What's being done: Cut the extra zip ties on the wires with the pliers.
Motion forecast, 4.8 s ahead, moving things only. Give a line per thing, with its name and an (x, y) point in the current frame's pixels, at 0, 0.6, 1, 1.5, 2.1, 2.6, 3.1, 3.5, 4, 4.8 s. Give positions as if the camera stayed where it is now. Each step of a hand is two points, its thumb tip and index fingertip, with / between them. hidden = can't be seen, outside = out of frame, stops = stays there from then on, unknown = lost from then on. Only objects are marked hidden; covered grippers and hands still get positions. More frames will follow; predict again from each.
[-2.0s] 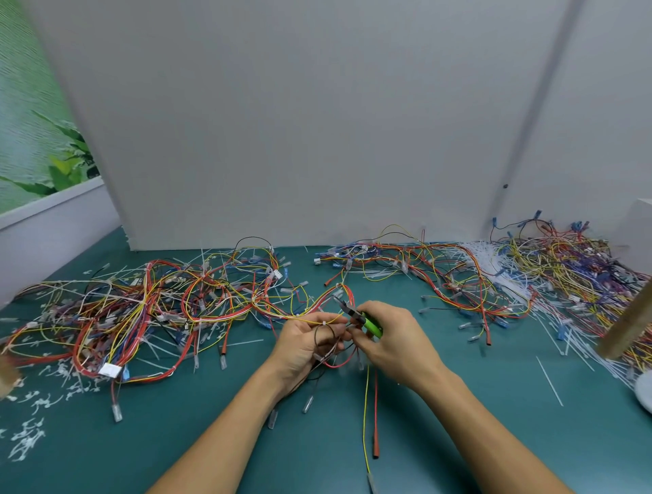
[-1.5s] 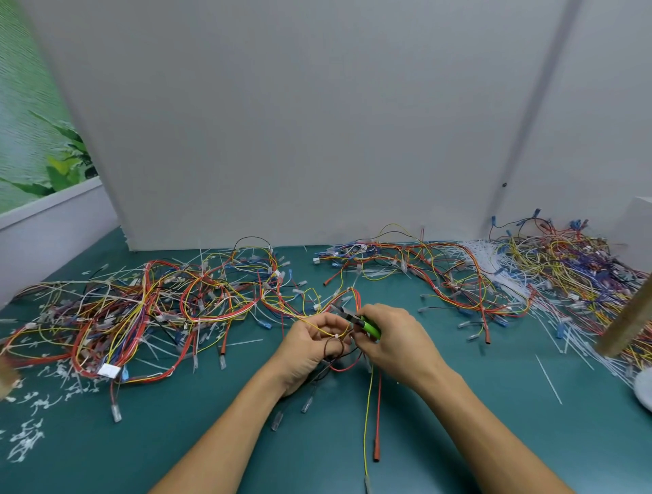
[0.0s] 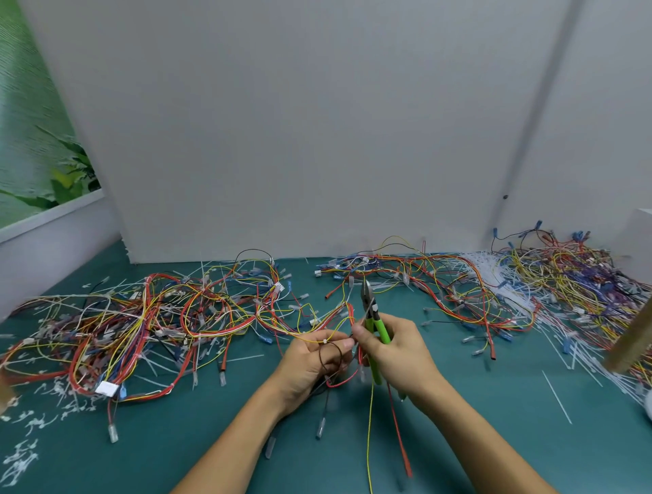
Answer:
green-handled cutting pliers: (379, 330) (386, 328) (375, 334) (379, 333) (373, 336) (372, 342) (379, 347) (379, 339) (380, 340) (386, 357)
red, yellow and black wire harness: (346, 351) (348, 348) (346, 352) (340, 348) (339, 344) (343, 347) (345, 346) (345, 345) (342, 345) (326, 343)
left hand: (353, 345)/(354, 346) (347, 341)/(351, 345) (351, 342)/(359, 338) (344, 338)/(350, 342) (355, 353)/(344, 344) (350, 348)/(353, 348) (353, 338)/(351, 349) (356, 351)/(357, 344) (351, 352)/(355, 347) (329, 324)/(334, 321)
right hand: (354, 327)/(359, 342) (365, 318)/(363, 334) (348, 326)/(349, 340) (349, 341)/(357, 337) (353, 333)/(348, 339) (347, 335)/(345, 346) (347, 338)/(366, 363) (350, 335)/(358, 351) (352, 334)/(361, 353) (367, 335)/(366, 346)

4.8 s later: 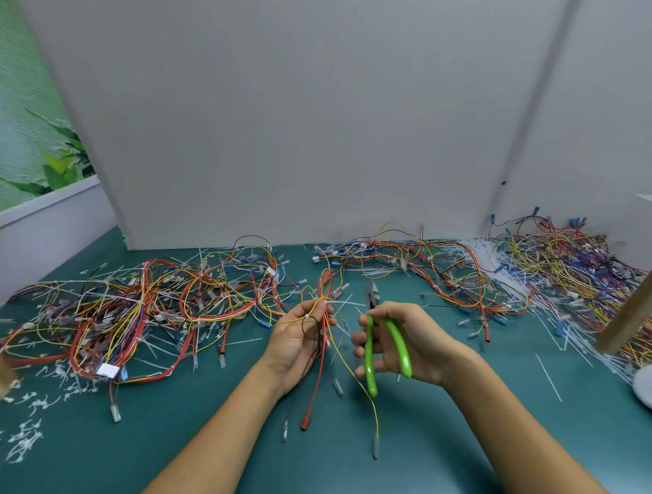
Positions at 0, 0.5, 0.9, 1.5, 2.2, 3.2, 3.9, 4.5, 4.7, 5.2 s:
green-handled cutting pliers: (383, 338) (377, 357) (377, 357) (370, 357) (366, 360) (366, 361) stops
left hand: (327, 308)/(332, 305) (326, 299)/(327, 318) (323, 298)/(324, 314) (324, 301)/(326, 312) (331, 304)/(328, 319) (332, 308)/(331, 323) (335, 309)/(334, 321) stops
right hand: (364, 318)/(364, 328) (345, 350)/(347, 356) (350, 345)/(347, 352) (341, 338)/(340, 350) (335, 341)/(329, 350) (336, 341)/(338, 347) (334, 341)/(336, 348) (335, 333)/(338, 351) stops

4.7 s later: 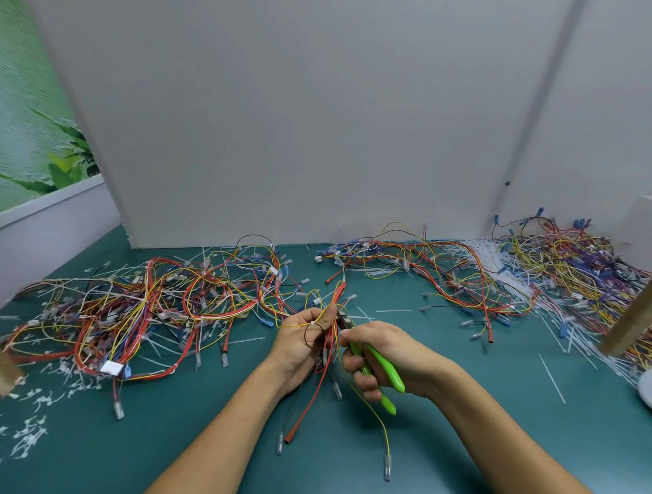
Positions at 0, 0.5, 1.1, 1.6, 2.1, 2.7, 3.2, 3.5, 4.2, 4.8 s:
green-handled cutting pliers: (371, 362) (373, 364) (372, 365) (372, 366) (373, 367) (372, 368) (371, 366) (368, 367) (368, 369) (390, 348)
right hand: (337, 336)/(347, 348) (336, 332)/(343, 350) (334, 338)/(345, 352) (338, 351)/(343, 354) (337, 350)/(346, 355) (335, 344)/(342, 358) (335, 344)/(347, 355) (334, 342)/(342, 354) (335, 349)/(346, 355) (359, 332)/(365, 335)

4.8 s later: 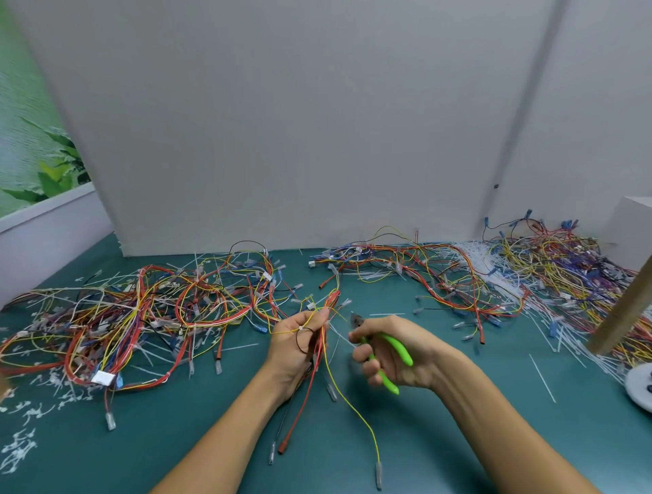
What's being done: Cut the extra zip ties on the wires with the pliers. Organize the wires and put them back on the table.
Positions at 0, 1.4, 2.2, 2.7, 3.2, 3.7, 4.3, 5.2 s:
green-handled cutting pliers: (382, 351) (425, 337) (414, 328) stops
red, yellow and black wire harness: (319, 332) (329, 261) (348, 251) (371, 236) (395, 223) (370, 270) (390, 243) (367, 227)
left hand: (331, 310)/(327, 327) (352, 235)/(353, 251) (354, 231)/(366, 245) (297, 235)/(321, 217) (256, 210)/(274, 208) (344, 228)/(357, 243) (331, 253)/(339, 275) (327, 228)/(332, 239)
right hand: (352, 337)/(358, 339) (401, 324)/(416, 329) (370, 243)/(367, 248) (419, 223)/(407, 224) (430, 235)/(423, 224) (366, 220)/(347, 240) (461, 202)/(427, 190) (425, 192)/(405, 207)

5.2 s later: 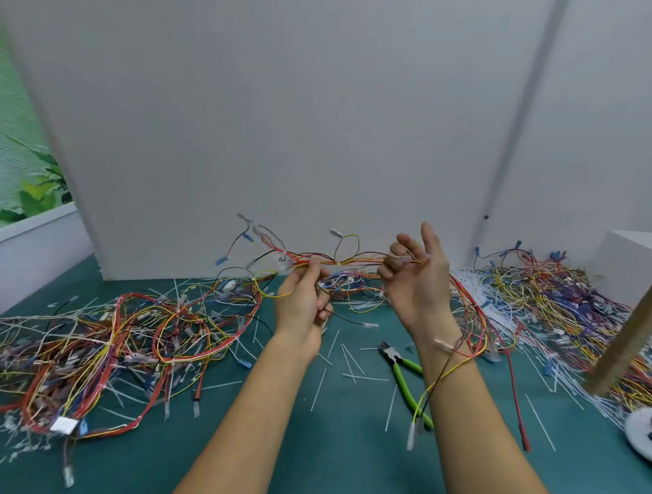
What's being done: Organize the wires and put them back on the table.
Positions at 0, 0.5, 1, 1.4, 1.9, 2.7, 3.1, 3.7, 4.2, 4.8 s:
red, yellow and black wire harness: (359, 260) (360, 265) (367, 261) (367, 257) (362, 282) (332, 267) (327, 255) (322, 236) (322, 235) (320, 254)
left hand: (318, 260)/(322, 271) (348, 270)/(352, 275) (346, 276)/(357, 274) (282, 248)/(295, 262) (354, 293)/(355, 270) (262, 246)/(275, 250) (218, 256)/(236, 253) (223, 246)/(243, 243) (230, 244)/(245, 242) (253, 243)/(258, 242)

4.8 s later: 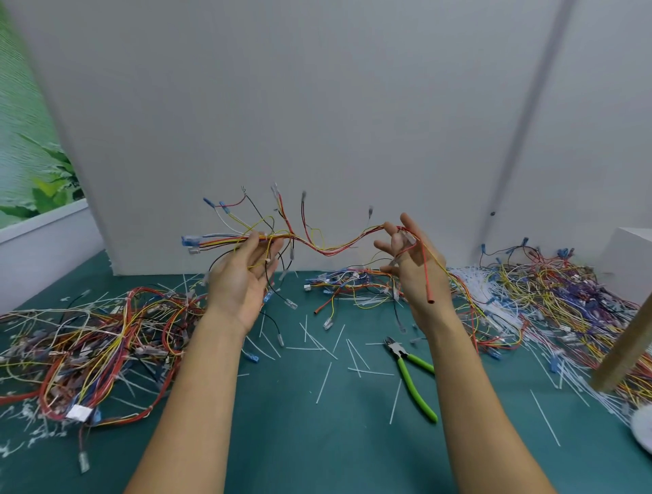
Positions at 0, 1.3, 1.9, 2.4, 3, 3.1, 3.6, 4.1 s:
red, yellow and black wire harness: (326, 250) (340, 197) (336, 265) (337, 239) (360, 241) (367, 228) (433, 301) (433, 301)
left hand: (260, 238)/(265, 238) (280, 258)/(278, 259) (246, 257)/(251, 250) (299, 253)/(306, 246) (283, 237)/(317, 250) (280, 237)/(311, 245) (310, 276)/(321, 279) (321, 273)/(324, 289)
right hand: (398, 236)/(406, 216) (400, 235)/(412, 195) (453, 229)/(405, 235) (310, 289)/(338, 221) (376, 244)/(387, 233) (389, 228)/(400, 218) (452, 315)/(457, 272) (377, 241)/(388, 264)

